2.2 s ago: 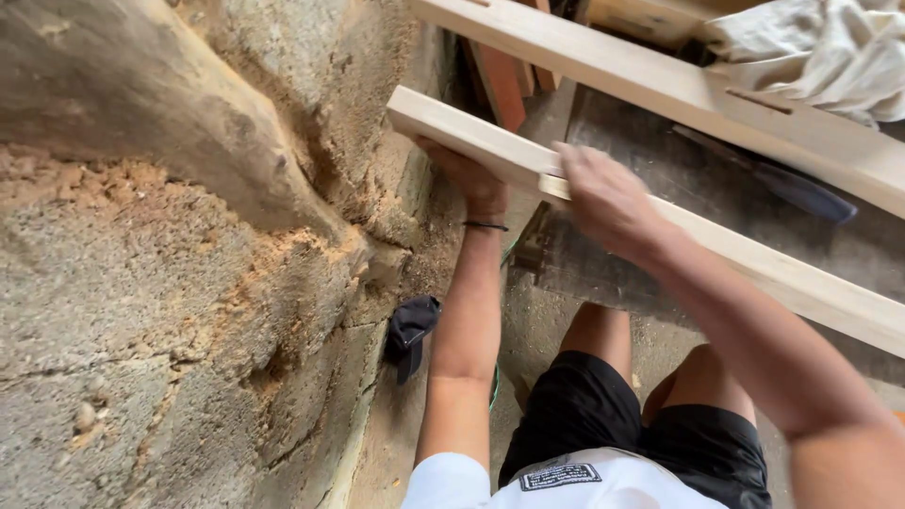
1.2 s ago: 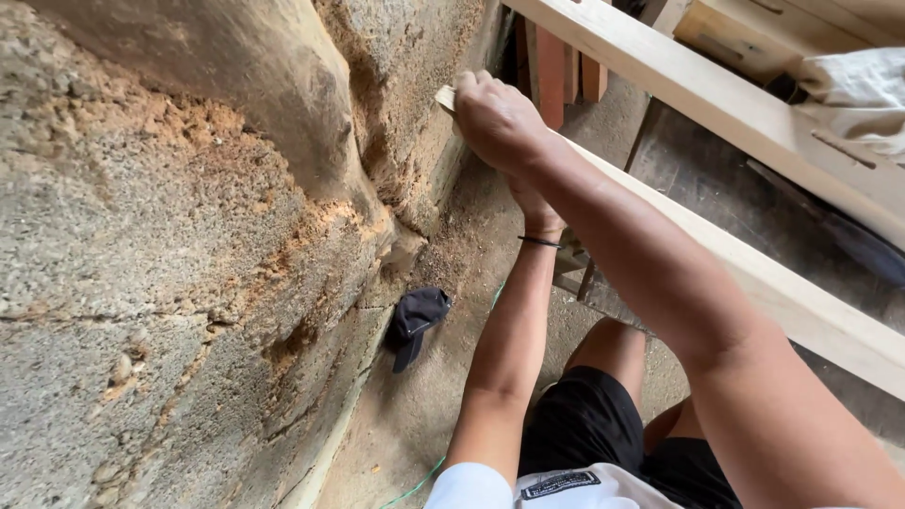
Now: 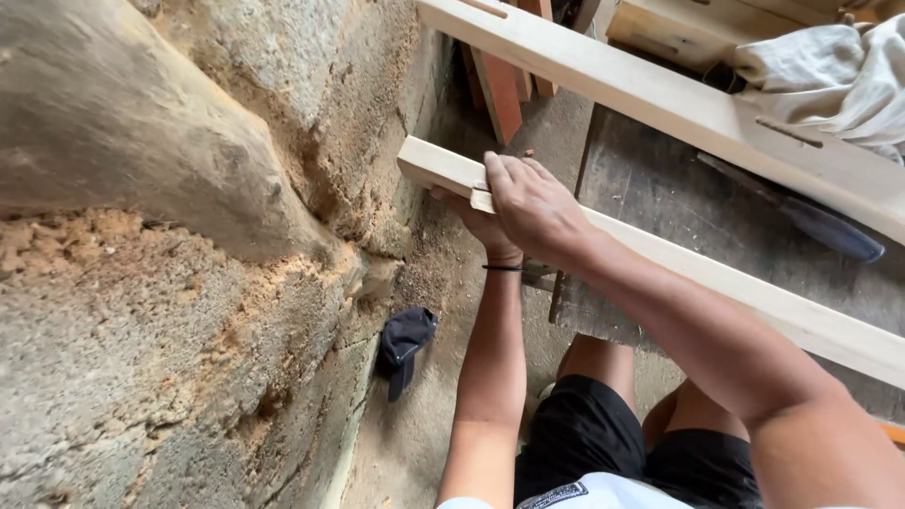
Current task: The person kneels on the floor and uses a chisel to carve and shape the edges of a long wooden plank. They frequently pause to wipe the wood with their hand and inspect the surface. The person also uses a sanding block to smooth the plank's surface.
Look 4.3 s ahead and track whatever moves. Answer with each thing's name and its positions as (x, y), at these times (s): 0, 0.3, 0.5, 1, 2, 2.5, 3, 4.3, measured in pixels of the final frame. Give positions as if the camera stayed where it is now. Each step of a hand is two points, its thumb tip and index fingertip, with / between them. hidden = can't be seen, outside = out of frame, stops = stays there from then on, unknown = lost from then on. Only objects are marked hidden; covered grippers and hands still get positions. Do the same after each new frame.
long pale wooden plank: (735, 287) (725, 298) (707, 290) (728, 296) (723, 296) (732, 295) (852, 347) (901, 414)
folded red and tan sandpaper: (482, 199) (389, 157) (477, 206) (537, 224) outside (864, 355) hidden hidden
left hand: (435, 257)/(426, 238) (463, 215)/(452, 194) (460, 198)/(448, 180) (456, 197)/(448, 178) (438, 199)/(428, 169) (428, 203)/(405, 167) (747, 298)/(770, 245) (784, 389)/(806, 361)
right hand: (499, 198)/(488, 161) (403, 168)/(413, 158) (482, 218)/(488, 193) (557, 226)/(533, 186) outside (883, 351)/(865, 307) outside unknown

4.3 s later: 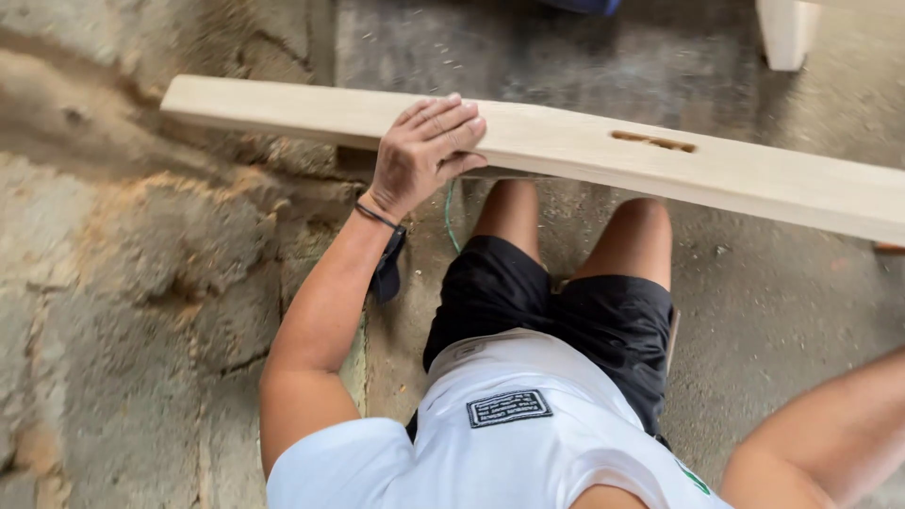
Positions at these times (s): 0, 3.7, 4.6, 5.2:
long pale wooden plank: (594, 148) (399, 96) (364, 92) (359, 91)
folded red and tan sandpaper: hidden (509, 82) (380, 78) (357, 78)
left hand: (489, 157)/(484, 122) (187, 100)/(207, 82) (268, 79)/(260, 79) (272, 83)/(260, 84)

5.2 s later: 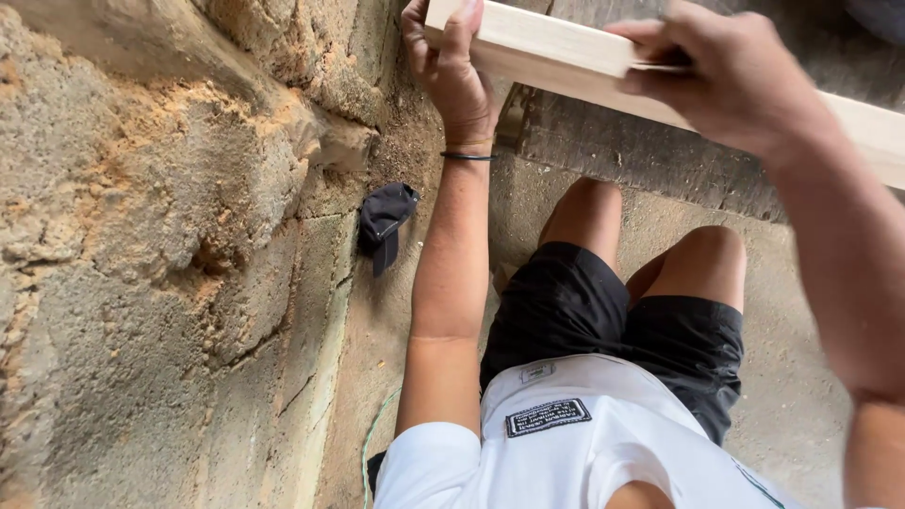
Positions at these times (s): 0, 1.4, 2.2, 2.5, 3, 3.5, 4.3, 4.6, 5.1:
long pale wooden plank: (601, 68) (731, 105) (669, 99) (720, 115) (730, 90) (789, 110) (810, 109) (802, 111) (817, 109)
folded red and tan sandpaper: (658, 64) (555, 42) (734, 135) outside (774, 126) (624, 80) (532, 57) outside (792, 13)
left hand: (470, 14)/(444, 7) (400, 25)/(456, 1) (396, 33)/(456, 16) (416, 36)/(367, 15) outside outside outside outside outside
right hand: (627, 90)/(657, 63) (504, 50)/(512, 14) (712, 130)/(719, 69) outside (819, 123)/(842, 70) (680, 102)/(667, 12) (610, 84)/(573, 10) outside (658, 102)/(680, 29)

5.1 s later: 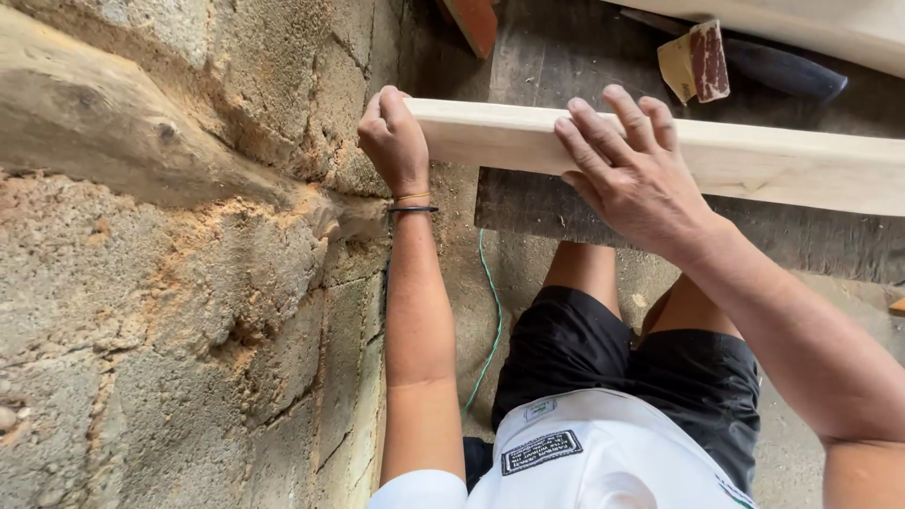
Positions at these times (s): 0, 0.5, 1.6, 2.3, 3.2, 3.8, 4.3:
long pale wooden plank: (714, 158) (699, 153) (863, 171) (851, 170) outside outside (866, 195)
blue-handled chisel: (749, 59) (749, 59) (733, 144) (704, 201) outside outside outside
left hand: (386, 95)/(413, 102) (392, 91)/(417, 95) (397, 92)/(418, 97) (401, 79)/(421, 89) (389, 155)/(399, 162) (561, 452)/(579, 366) (833, 286)/(835, 210)
right hand: (567, 174)/(564, 121) (736, 131)/(760, 127) (733, 172)/(767, 128) (713, 231)/(749, 210) outside outside outside

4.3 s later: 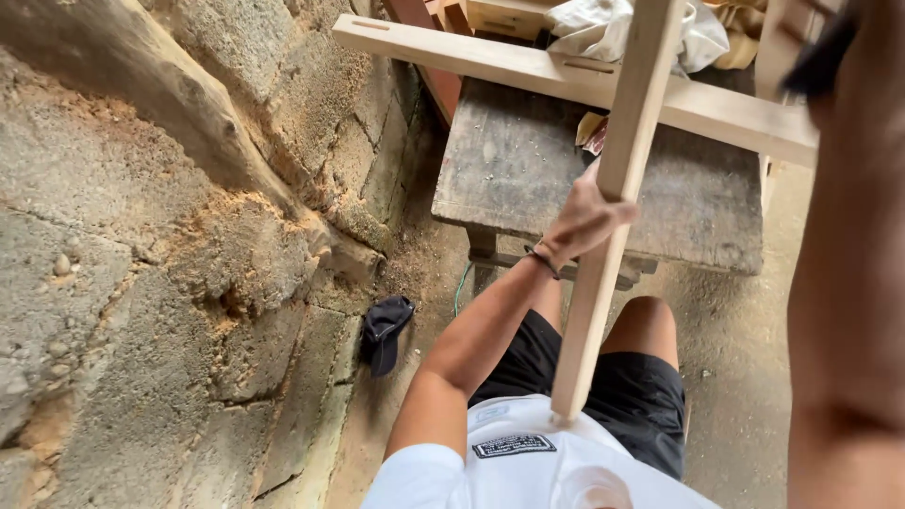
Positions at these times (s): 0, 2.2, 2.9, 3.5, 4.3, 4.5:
long pale wooden plank: (625, 148) (603, 224) (595, 213) (613, 206) (651, 232) (651, 232)
blue-handled chisel: (823, 59) hidden outside outside outside outside
left hand: (639, 223)/(636, 180) (790, 271)/(785, 271) (765, 249)/(762, 286) outside outside outside

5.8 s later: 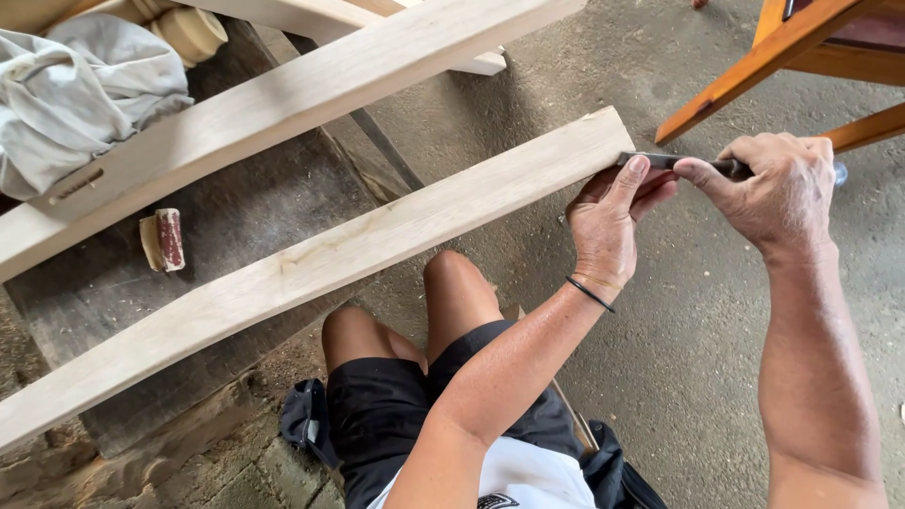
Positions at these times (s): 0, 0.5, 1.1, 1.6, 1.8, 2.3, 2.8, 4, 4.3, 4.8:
blue-handled chisel: (714, 167) (719, 163) (710, 164) (711, 164) (711, 162) (712, 163) (703, 167) (668, 178) (632, 189) (649, 182)
left hand: (641, 163)/(649, 163) (639, 161)/(645, 162) (631, 165)/(637, 165) (626, 166)/(633, 164) (626, 166)/(631, 163) (625, 168)/(627, 166) (616, 172)/(621, 169) (577, 188)/(580, 188) (541, 205)/(550, 202) (558, 196)/(565, 193)
right hand: (677, 168)/(725, 177) (677, 166)/(729, 171) (670, 168)/(728, 172) (665, 170)/(721, 169) (666, 169)/(722, 167) (665, 169)/(724, 170) (657, 170)/(715, 172) (615, 186)/(685, 188) (580, 198)/(645, 193) (598, 190)/(667, 190)

